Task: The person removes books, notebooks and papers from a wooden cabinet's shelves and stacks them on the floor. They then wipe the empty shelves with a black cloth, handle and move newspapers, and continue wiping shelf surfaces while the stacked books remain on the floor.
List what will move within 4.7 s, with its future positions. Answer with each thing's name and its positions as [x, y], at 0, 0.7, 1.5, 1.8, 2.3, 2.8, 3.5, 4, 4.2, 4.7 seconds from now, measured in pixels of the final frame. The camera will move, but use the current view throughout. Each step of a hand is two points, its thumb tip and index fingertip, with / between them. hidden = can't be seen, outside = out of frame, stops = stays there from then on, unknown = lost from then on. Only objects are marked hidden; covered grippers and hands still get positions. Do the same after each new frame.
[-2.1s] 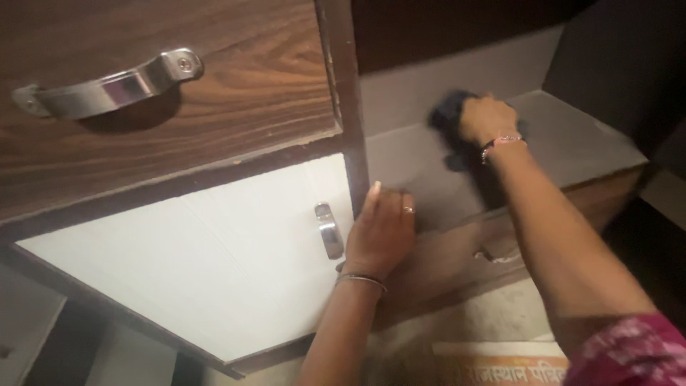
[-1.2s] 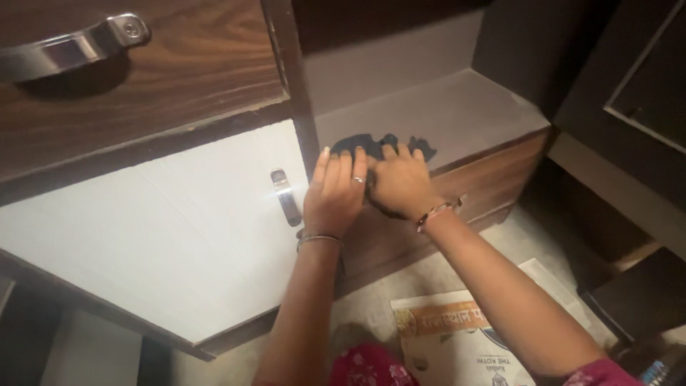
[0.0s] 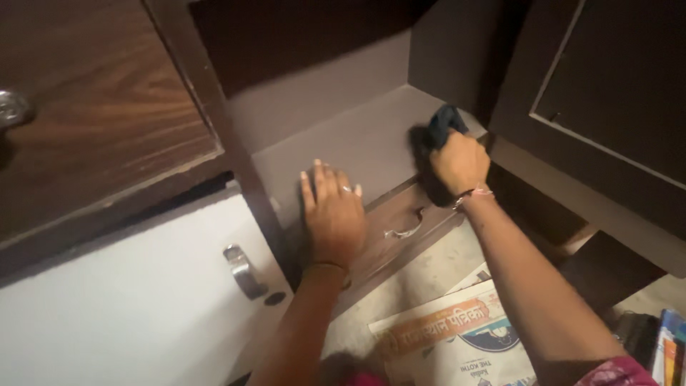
black cloth: [444, 131] [414, 101] [344, 120] [345, 122] [397, 88] [427, 103] [413, 131] [462, 112] [425, 113] [452, 127]
left hand: [358, 191]/[338, 171] [347, 168]/[317, 150] [350, 169]/[328, 159] [368, 155]/[340, 139] [389, 156]/[368, 140] [386, 157]/[366, 137] [382, 153]/[365, 134] stops
right hand: [437, 149]/[443, 137] [406, 127]/[409, 111] [374, 130]/[348, 121] [358, 131]/[349, 127] [402, 92]/[405, 95] [425, 112]/[433, 109] [420, 145]/[426, 146] [462, 139]/[464, 127] [409, 111]/[409, 108] [447, 139]/[457, 131]

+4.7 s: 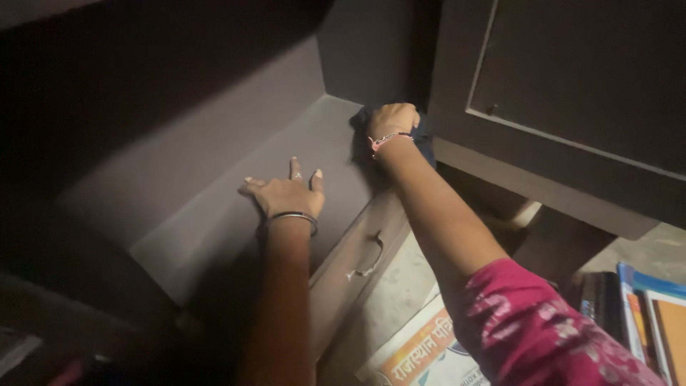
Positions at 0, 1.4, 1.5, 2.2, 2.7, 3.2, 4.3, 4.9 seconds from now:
black cloth: [381, 127] [304, 121] [281, 130] [363, 119] [381, 126] [397, 162] [397, 140] [366, 132]
left hand: [316, 175]/[292, 156] [318, 176]/[294, 158] [319, 178]/[296, 161] [320, 175]/[295, 159] [317, 174]/[294, 157] [318, 175]/[295, 157] [320, 173]/[291, 152] [342, 207]/[290, 184]
right hand: [379, 140]/[386, 129] [329, 134]/[318, 109] [307, 138]/[287, 112] [380, 120]/[382, 118] [400, 133]/[400, 134] [412, 144]/[410, 135] [401, 151]/[407, 147] [366, 140]/[377, 110]

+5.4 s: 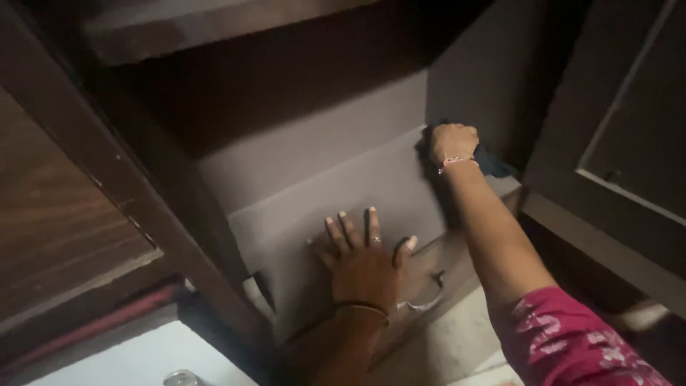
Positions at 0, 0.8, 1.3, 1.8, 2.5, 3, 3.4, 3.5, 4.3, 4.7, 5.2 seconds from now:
black cloth: [472, 152] [428, 131] [320, 183] [343, 204] [316, 182] [346, 244] [337, 228] [335, 258] [368, 305] [478, 372] outside
newspaper sheet with orange masthead: [488, 377] [488, 377] [488, 377] [488, 377] [488, 377] [488, 377] [488, 377] [488, 377] [488, 377] [488, 377] outside
left hand: [409, 240]/[368, 206] [406, 241]/[361, 206] [403, 234]/[355, 188] [379, 278]/[334, 246] [355, 285]/[332, 249] [361, 335]/[351, 329] [332, 346]/[330, 338] [335, 342]/[333, 337] [339, 364]/[339, 353] [437, 302]/[454, 303] [448, 375]/[443, 364]
right hand: [440, 145]/[442, 141] [413, 139]/[414, 131] [342, 186]/[315, 173] [363, 203]/[339, 180] [290, 219]/[290, 213] [362, 236]/[328, 227] [342, 248]/[323, 232] [349, 266]/[329, 262] [391, 323]/[367, 315] outside/[476, 365] outside

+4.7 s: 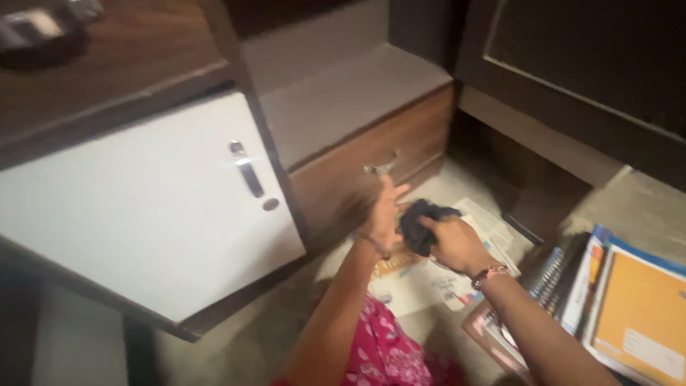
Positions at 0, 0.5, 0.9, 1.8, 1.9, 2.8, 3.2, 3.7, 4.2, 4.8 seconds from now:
black cloth: [422, 225] [530, 273] [524, 282] [515, 287] [518, 285] [424, 283] [526, 211] [525, 207] [512, 214] [561, 238]
newspaper sheet with orange masthead: [413, 277] [432, 273] [430, 276] [431, 284] [431, 283] [476, 202] [441, 224] [395, 194] [438, 225] [421, 229]
newspaper piece with red and blue headline: [482, 227] [482, 227] [482, 227] [493, 226] [500, 228] [503, 186] [515, 182] [533, 175] [555, 167] [499, 244]
left hand: [393, 177]/[408, 188] [407, 254]/[404, 248] [407, 251]/[398, 245] [433, 261]/[423, 244] [435, 257]/[427, 239] [464, 177]/[470, 168] [466, 185]/[469, 175] [448, 207]/[458, 204] [464, 199]/[473, 195] [406, 219]/[404, 218]
right hand: [432, 248]/[421, 222] [555, 299]/[550, 270] [552, 310]/[550, 279] [534, 311]/[530, 286] [533, 303]/[534, 281] [442, 302]/[425, 275] [511, 242]/[548, 220] [506, 244]/[528, 210] [502, 247]/[525, 211] [574, 234]/[590, 220]

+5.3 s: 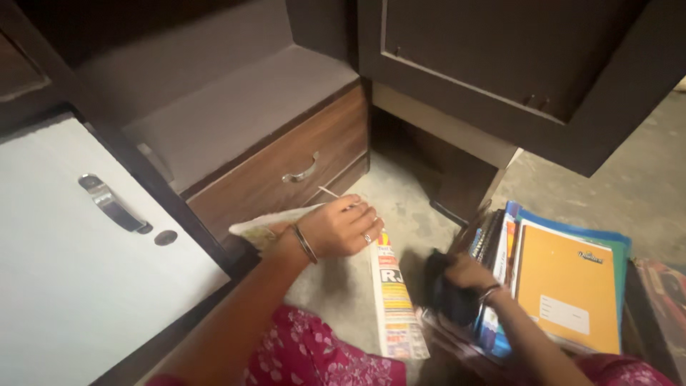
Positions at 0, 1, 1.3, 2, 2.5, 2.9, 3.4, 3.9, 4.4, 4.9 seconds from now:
black cloth: [450, 287] [428, 283] [475, 252] [447, 275] [396, 278] stops
newspaper sheet with orange masthead: [359, 263] [354, 300] [370, 262] [333, 236] [350, 233] [306, 207] [282, 232] [303, 174] stops
newspaper piece with red and blue headline: hidden hidden hidden [388, 237] [415, 153] [396, 175] [268, 29] [289, 88] [272, 90] [264, 81]
left hand: [367, 231]/[374, 220] [370, 257]/[368, 252] [355, 195]/[369, 191] [305, 178]/[315, 183] [328, 190]/[320, 181] [285, 189]/[274, 192] [283, 194]/[282, 201] [283, 171]/[278, 177] [288, 164]/[285, 168] [285, 172]/[280, 171]
right hand: [443, 268]/[434, 254] [420, 263]/[404, 246] [471, 233]/[463, 218] [448, 306]/[435, 265] [416, 214]/[414, 211] [411, 175]/[412, 173] [327, 16]/[324, 13] [332, 98]/[331, 102] [314, 93]/[315, 98] [284, 112]/[288, 84]

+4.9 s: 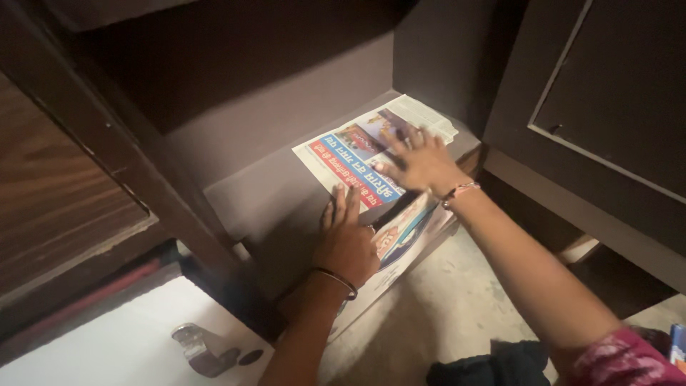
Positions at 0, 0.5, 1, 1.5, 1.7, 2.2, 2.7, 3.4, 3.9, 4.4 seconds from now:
newspaper sheet with orange masthead: [399, 244] [401, 248] [402, 247] [403, 245] [404, 245] [405, 238] [440, 211] [394, 110] [363, 145] [331, 160]
left hand: [373, 242]/[365, 237] [374, 254]/[365, 250] [391, 241]/[371, 241] [383, 247]/[372, 245] [385, 245]/[372, 243] [379, 230]/[366, 223] [395, 189]/[379, 161] [394, 226]/[363, 176] [368, 191]/[345, 156] [328, 200]/[315, 171]
right hand: [377, 169]/[381, 134] [373, 158]/[375, 140] [374, 161]/[377, 140] [373, 160]/[376, 139] [373, 157]/[376, 139] [512, 158]/[501, 150] [468, 231]/[468, 235] [419, 145]/[418, 142] [390, 167]/[386, 164] [382, 158]/[383, 147]

